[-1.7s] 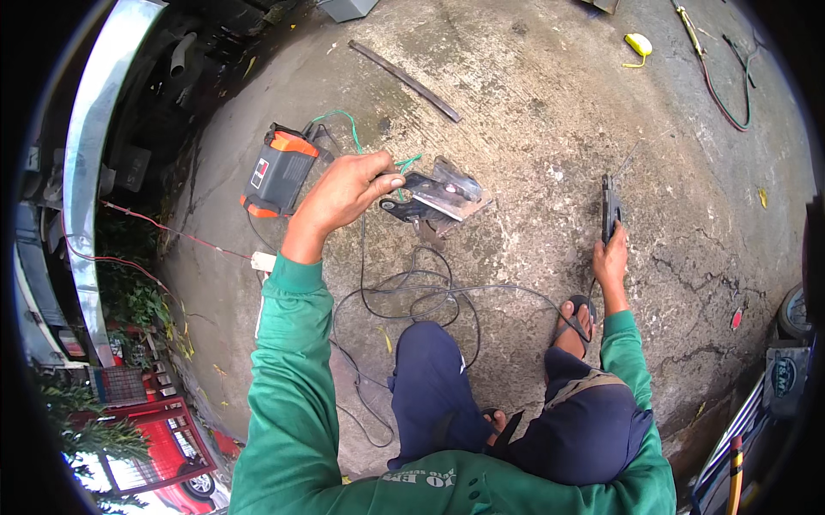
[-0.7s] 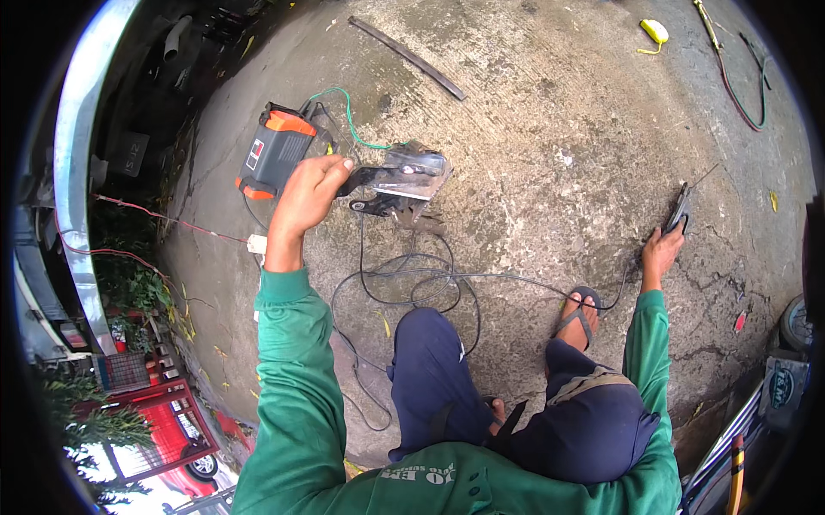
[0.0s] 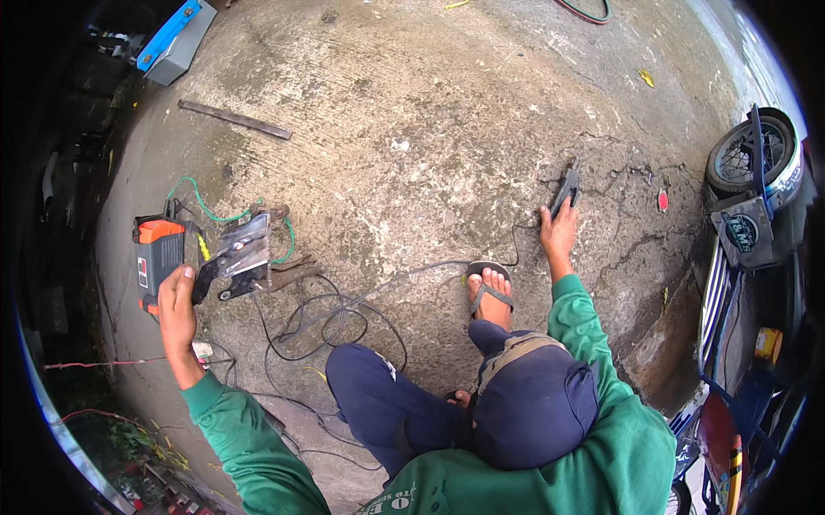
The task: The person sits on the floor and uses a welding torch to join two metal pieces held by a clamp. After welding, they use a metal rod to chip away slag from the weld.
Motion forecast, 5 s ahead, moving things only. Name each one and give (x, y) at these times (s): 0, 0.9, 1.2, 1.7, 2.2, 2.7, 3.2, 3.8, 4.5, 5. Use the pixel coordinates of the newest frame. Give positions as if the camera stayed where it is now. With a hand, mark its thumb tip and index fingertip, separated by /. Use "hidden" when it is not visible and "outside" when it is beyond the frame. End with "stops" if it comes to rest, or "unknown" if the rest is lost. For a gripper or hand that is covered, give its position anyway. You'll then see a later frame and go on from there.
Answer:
black welding electrode holder: (566, 189) (557, 205) stops
welded metal bracket: (241, 254) (257, 252) (261, 240) (303, 191) (377, 191) (385, 188) (393, 185) (409, 200) (389, 169) (388, 192)
locking pliers: (289, 273) (275, 284) (276, 277) (287, 249) (318, 245) (341, 243) (358, 241) (362, 253) (379, 224) (397, 236)
ground clamp with green wire: (268, 215) (237, 220) (239, 217) (268, 201) (292, 189) (322, 185) (332, 188) (322, 196) (264, 176) (264, 176)
left hand: (185, 271)/(186, 268) (191, 263)/(199, 280) (195, 246)/(201, 265) (280, 159)/(251, 172) (374, 133)/(361, 141) (428, 147)/(409, 147) (323, 199)/(314, 177) (316, 214)/(301, 200) (366, 260)/(348, 243) (395, 265)/(373, 259)
right hand: (543, 207)/(571, 196) (532, 181)/(538, 191) (477, 190)/(483, 190) (434, 249)/(439, 235) (361, 271)/(362, 253) (354, 250)/(354, 251) (356, 256)/(359, 258) (366, 253)/(363, 255) (365, 239)/(364, 246) (293, 158)/(296, 146)

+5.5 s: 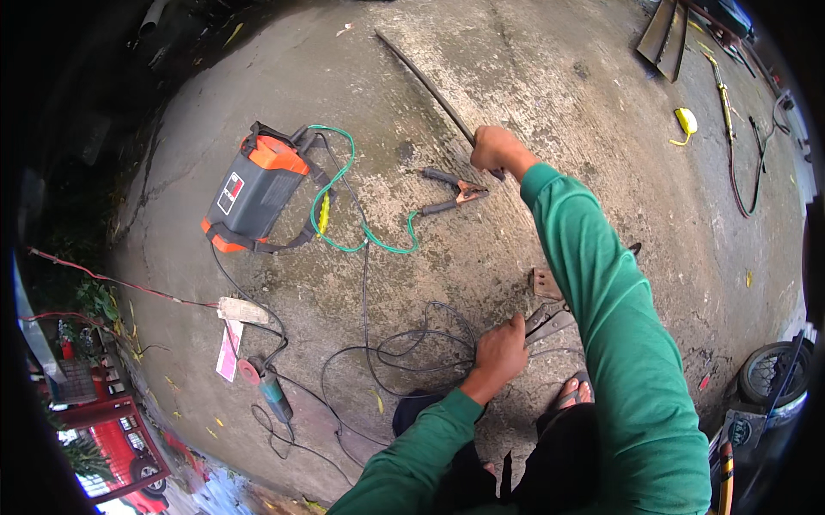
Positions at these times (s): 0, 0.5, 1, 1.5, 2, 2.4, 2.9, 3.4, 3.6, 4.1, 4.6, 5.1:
welded metal bracket: (547, 283) (575, 260) (560, 270) (540, 265) (546, 264) (547, 265) (552, 263) (552, 264) (547, 267) (541, 251) (543, 244) (539, 243)
locking pliers: (544, 323) (545, 297) (488, 295) (478, 265) (491, 265) (495, 261) (497, 261) (493, 264) (486, 271) (482, 272) (485, 264) (487, 266)
long flat steel bar: (441, 99) (724, 201) (720, 215) (726, 292) (706, 328) (714, 303) (718, 297) (713, 273) (711, 273) (732, 332) (732, 327) (740, 344)
left hand: (521, 345)/(514, 325) (519, 325)/(510, 302) (487, 329)/(489, 316) (476, 284)/(463, 284) (481, 288)/(465, 287) (488, 289)/(474, 287) (487, 289)/(474, 288) (484, 290)/(473, 290) (479, 294)/(468, 293) (484, 295)/(472, 295) (485, 287)/(471, 285) (495, 284)/(484, 286)
right hand: (479, 157)/(482, 153) (760, 221)/(746, 202) (697, 204)/(691, 206) (695, 282)/(686, 277) (649, 300)/(648, 293) (639, 297)/(639, 294) (663, 288)/(659, 284) (652, 281)/(651, 274) (663, 279)/(663, 273) (724, 328)/(710, 313) (732, 328)/(701, 315) (754, 355)/(727, 328)

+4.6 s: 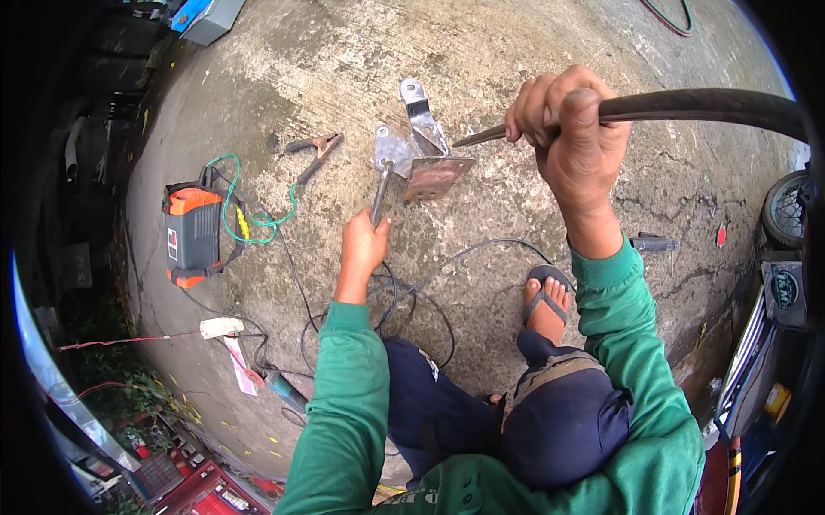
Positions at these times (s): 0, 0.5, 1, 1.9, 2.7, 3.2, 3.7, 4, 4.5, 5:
welded metal bracket: (424, 152) (413, 153) (415, 138) (403, 138) (419, 137) (393, 159) (381, 181) (384, 177) (424, 152) (433, 155)
locking pliers: (380, 197) (378, 198) (377, 190) (373, 192) (382, 192) (369, 221) (363, 235) (352, 225) (378, 201) (382, 206)
long flat steel bar: (619, 108) (629, 120) (644, 169) (678, 172) (689, 180) (689, 153) (683, 159) (689, 173) (735, 240) (782, 267)
left hand: (388, 218)/(379, 222) (391, 210)/(387, 217) (388, 202)/(377, 200) (386, 202)/(376, 200) (396, 204)/(382, 197) (392, 226)/(394, 221) (387, 231)/(386, 209) (377, 234)/(375, 208) (395, 215)/(378, 197) (396, 221)/(382, 204)
right hand: (589, 99)/(554, 121) (689, 128)/(613, 116) (755, 297)/(664, 182) (786, 327)/(739, 216) (765, 238)/(675, 179) (724, 158)/(667, 146) (698, 164)/(644, 154) (724, 188)/(659, 163) (758, 303)/(674, 220) (747, 294)/(667, 219)

